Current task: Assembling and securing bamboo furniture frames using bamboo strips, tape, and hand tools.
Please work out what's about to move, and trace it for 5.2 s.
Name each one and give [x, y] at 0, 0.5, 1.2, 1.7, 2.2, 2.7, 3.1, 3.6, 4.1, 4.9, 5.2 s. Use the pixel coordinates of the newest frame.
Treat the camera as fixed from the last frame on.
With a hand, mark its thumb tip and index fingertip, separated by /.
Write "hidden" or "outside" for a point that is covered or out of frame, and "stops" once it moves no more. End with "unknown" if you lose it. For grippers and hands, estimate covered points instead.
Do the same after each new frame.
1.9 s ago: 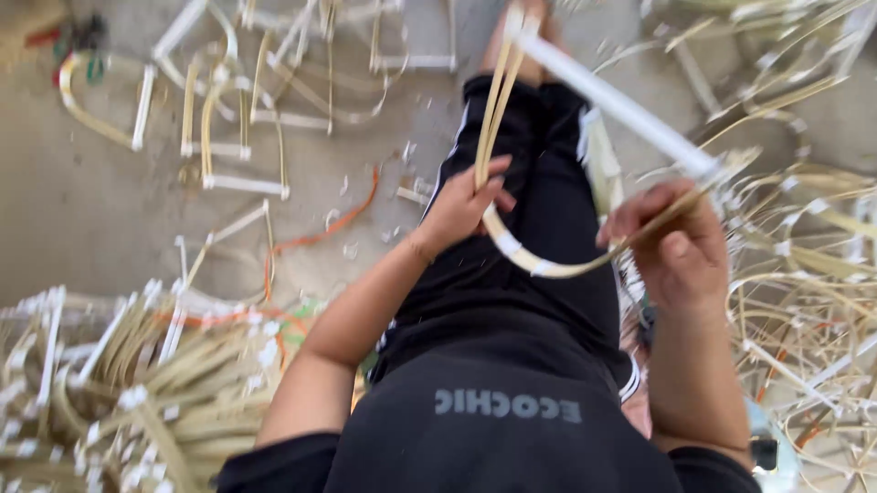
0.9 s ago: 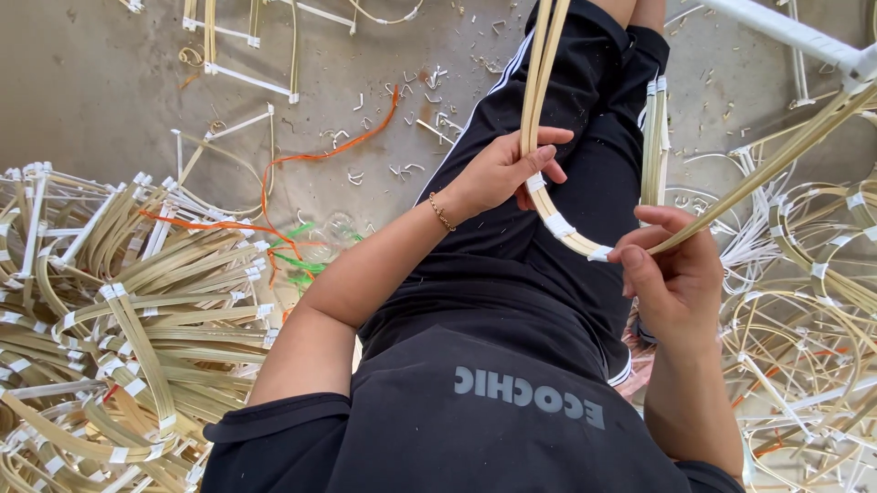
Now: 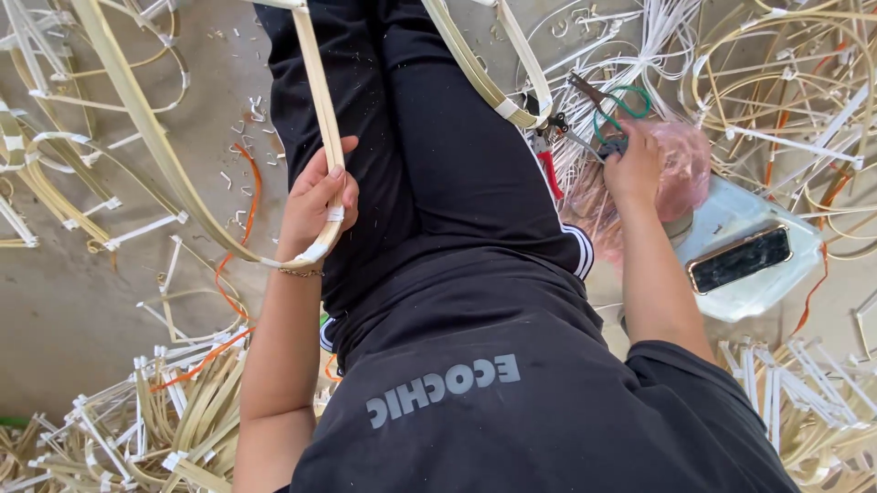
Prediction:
U-shaped bamboo frame with white crossbar: [240, 116] [322, 137] [363, 123] [371, 113] [330, 97] [366, 76] [378, 83] [378, 79] [441, 53] [378, 85] [395, 85]
dark gray cloth: [612, 142] [634, 121] [357, 178] [315, 99] [332, 91] [345, 47] [340, 55] [355, 167] [400, 186] [353, 133] [342, 42]
left hand: [339, 167]/[354, 143] [363, 186]/[369, 143] [364, 195]/[369, 166] [367, 199]/[373, 164] [357, 200]/[361, 163] [365, 189]/[376, 164] [371, 196]/[382, 165] [371, 202]/[370, 163] [284, 217]/[287, 174] [365, 199]/[370, 161] [370, 200]/[372, 167]
right hand: [607, 156]/[617, 131] [666, 94]/[648, 79] [341, 147]/[353, 124] [313, 90]/[340, 89] [321, 85]/[338, 68] [331, 29]/outside [339, 45]/[361, 29] [349, 164]/[353, 134] [380, 146]/[381, 151] [346, 131]/[357, 92] [323, 16]/outside

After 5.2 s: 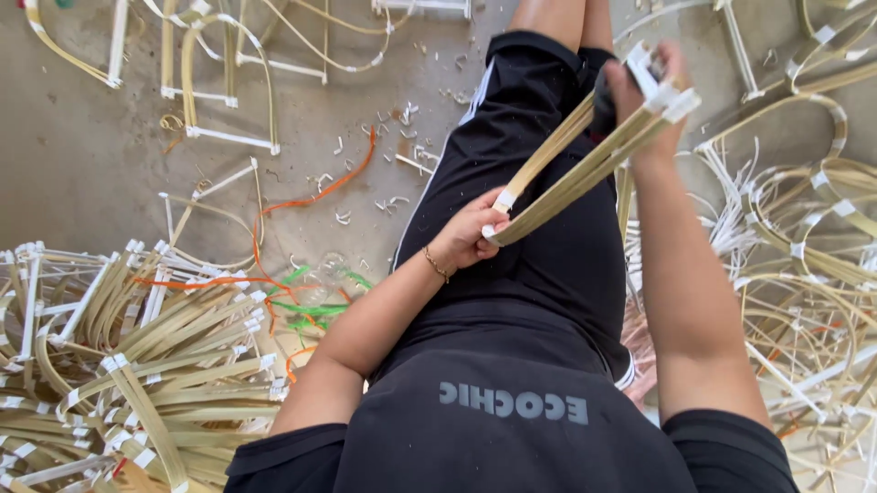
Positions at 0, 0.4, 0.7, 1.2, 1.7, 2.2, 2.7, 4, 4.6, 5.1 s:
U-shaped bamboo frame with white crossbar: [589, 151] [593, 153] [541, 116] [568, 142] [553, 141] [544, 201] [455, 144] [567, 218] [535, 229] [548, 234]
dark gray cloth: [606, 103] [604, 107] [573, 142] [536, 167] [533, 158] [533, 166] [677, 279] hidden [673, 315] [673, 315]
left hand: [504, 219]/[519, 194] [506, 215]/[520, 195] [506, 198]/[524, 181] [509, 206]/[521, 178] [508, 200]/[522, 183] [504, 205]/[518, 176] [499, 182]/[506, 170] [507, 150]/[504, 134] [480, 136]/[492, 118] [510, 191]/[526, 131]
right hand: [598, 77]/[633, 62] [597, 83]/[617, 73] [550, 132]/[568, 135] [515, 171]/[529, 160] [525, 156]/[544, 146] [512, 174]/[542, 136] [668, 275]/[684, 262] [616, 239]/[608, 227] [579, 288]/[585, 260] [614, 234]/[600, 223]

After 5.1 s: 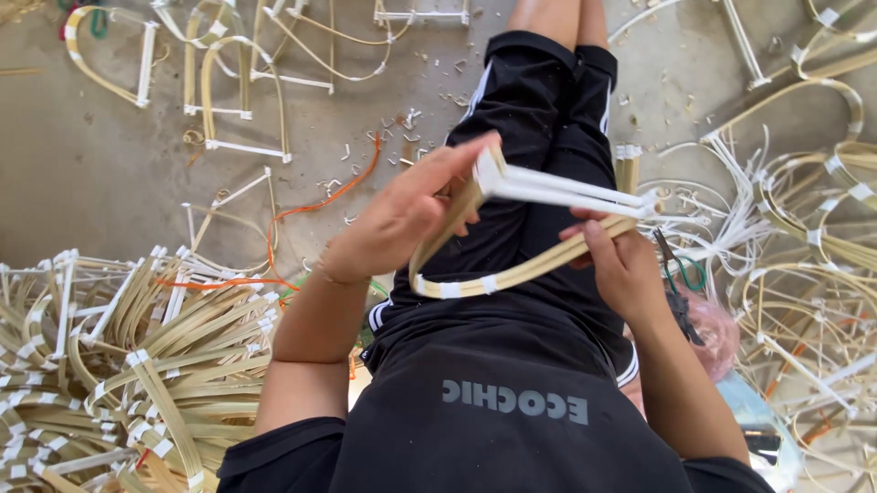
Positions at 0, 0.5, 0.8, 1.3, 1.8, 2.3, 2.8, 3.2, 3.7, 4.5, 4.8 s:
U-shaped bamboo frame with white crossbar: [521, 226] [502, 272] [475, 233] [469, 246] [473, 252] [485, 250] [546, 210] [502, 229] [476, 299] [428, 300] [427, 311]
U-shaped bamboo frame with white crossbar: [626, 175] [626, 175] [626, 175] [626, 175] [626, 175] [626, 175] [639, 171] [693, 195] stops
red-handled pruning shears: hidden hidden hidden hidden [645, 266] [645, 266] [645, 266] [645, 266] [645, 266] [650, 245] [580, 263]
left hand: [465, 180]/[474, 120] [567, 190]/[584, 173] [527, 201]/[537, 179] [546, 282]/[540, 266] [541, 293]/[535, 284] [538, 296]/[551, 277] [523, 188]/[559, 155] [497, 140]/[512, 142] [535, 216]/[555, 213] [500, 219]/[520, 197] [507, 233]/[523, 223]
right hand: [595, 224]/[583, 215] [546, 243]/[537, 236] [602, 190]/[577, 214] [592, 261]/[578, 291] [560, 297]/[573, 330] [548, 298]/[558, 335] [646, 214]/[642, 216] [639, 267]/[654, 258] [664, 293]/[671, 283] [630, 294]/[630, 258] [591, 338]/[566, 281]

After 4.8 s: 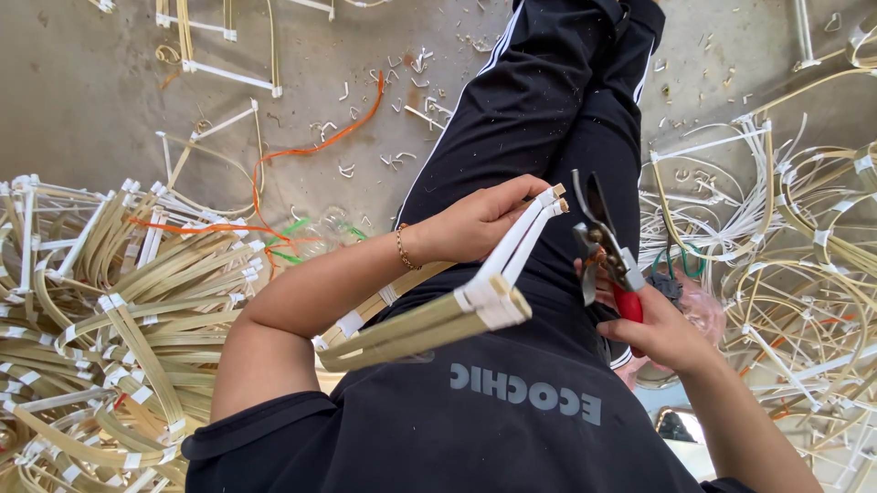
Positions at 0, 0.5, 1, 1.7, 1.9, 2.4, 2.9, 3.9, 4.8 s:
U-shaped bamboo frame with white crossbar: [449, 288] [472, 296] [469, 308] [490, 286] [479, 279] outside [341, 6] stops
U-shaped bamboo frame with white crossbar: [715, 189] [715, 189] [715, 189] [715, 189] [715, 189] [715, 189] [709, 201] [651, 121] [727, 204]
red-handled pruning shears: [607, 253] [597, 262] [593, 263] [594, 268] [593, 246] [663, 250] hidden hidden hidden
left hand: [541, 214]/[558, 204] [545, 218]/[559, 219] [545, 229]/[562, 220] [553, 230]/[567, 228] [566, 223]/[578, 219] outside/[332, 3] [510, 161]/[503, 109] [554, 144]/[569, 130] [581, 254]/[602, 198]
right hand: [606, 331]/[587, 269] [603, 336]/[602, 241] [585, 303]/[601, 249] [587, 316]/[592, 279] [595, 277]/[602, 260] [642, 262]/[668, 252] [648, 249]/[664, 240] [661, 269]/[665, 239] [678, 206]/[688, 172]

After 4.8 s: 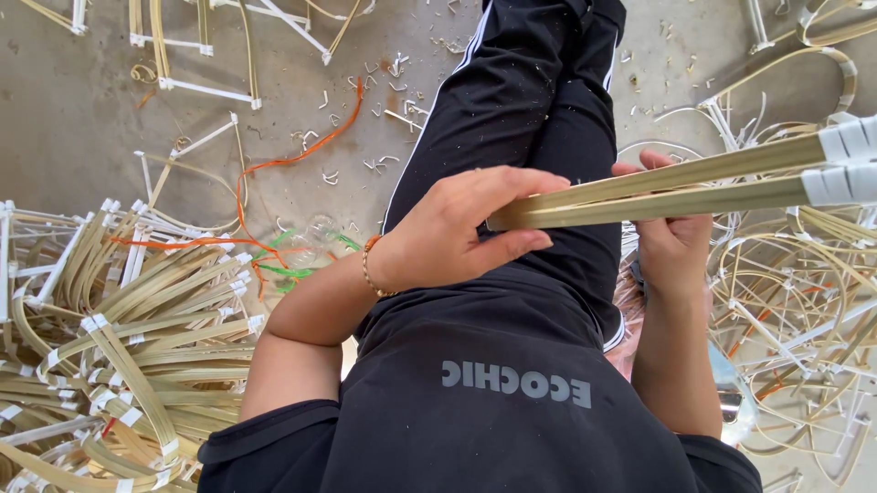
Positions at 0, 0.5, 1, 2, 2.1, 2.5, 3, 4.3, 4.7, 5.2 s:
U-shaped bamboo frame with white crossbar: [685, 185] [715, 192] [698, 191] [525, 217] [520, 220] [532, 205] [607, 236] [590, 172] [609, 170] [565, 142]
dark gray cloth: [636, 274] [636, 274] [636, 274] [636, 274] [636, 274] [636, 274] [636, 274] [651, 273] [670, 234] [549, 120]
left hand: [545, 242]/[559, 185] [549, 273]/[566, 214] [543, 269]/[560, 220] [473, 121]/[475, 114] [474, 121]/[474, 115] [454, 121]/[455, 104] [517, 275]/[529, 224] [511, 189]/[520, 179] [508, 188]/[523, 178] [500, 190]/[511, 162]
right hand: [640, 190]/[647, 157] [617, 197]/[624, 166] [616, 202]/[616, 173] [537, 299]/[557, 267] [531, 301]/[547, 266] [560, 266]/[571, 234] [598, 206]/[582, 194] [651, 276]/[673, 273] [679, 228]/[686, 213] [552, 107]/[550, 111]

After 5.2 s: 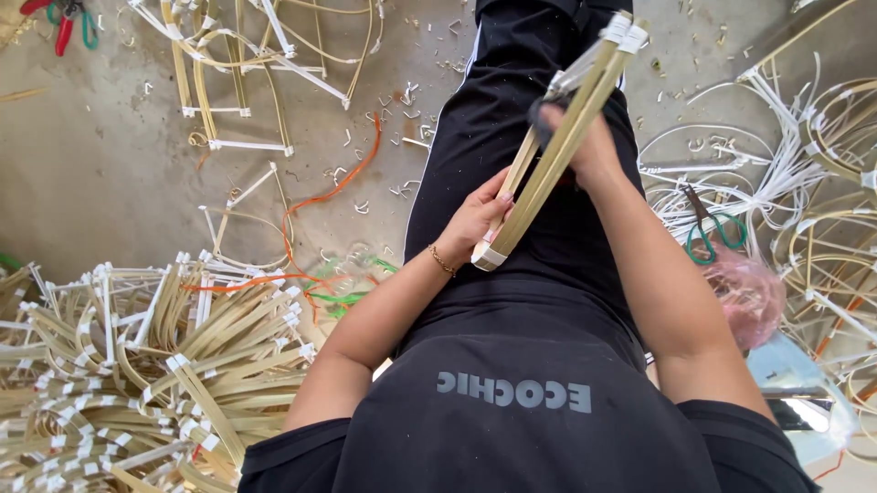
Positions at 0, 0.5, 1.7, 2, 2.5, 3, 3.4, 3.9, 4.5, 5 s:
U-shaped bamboo frame with white crossbar: [555, 144] [554, 148] [524, 126] [555, 115] [553, 108] [543, 107] [526, 64] [623, 120] [562, 113] [587, 108]
dark gray cloth: [545, 120] [564, 99] [575, 86] [555, 146] [509, 170] [517, 151] [535, 185] [515, 169] [529, 146] [579, 58]
left hand: [511, 196]/[519, 166] [512, 192]/[519, 168] [503, 188]/[526, 173] [504, 198]/[520, 171] [501, 194]/[516, 170] [497, 194]/[510, 171] [464, 155]/[467, 133] [477, 182]/[498, 150] [498, 201]/[515, 169] [501, 201]/[515, 166]
right hand: [547, 106]/[548, 110] [547, 97]/[554, 127] [558, 83]/[577, 78] [540, 119]/[544, 115] [518, 135]/[531, 130] [511, 145]/[538, 127] [569, 150]/[543, 159] [525, 152]/[532, 153] [529, 115]/[545, 119] [586, 19]/[601, 33]

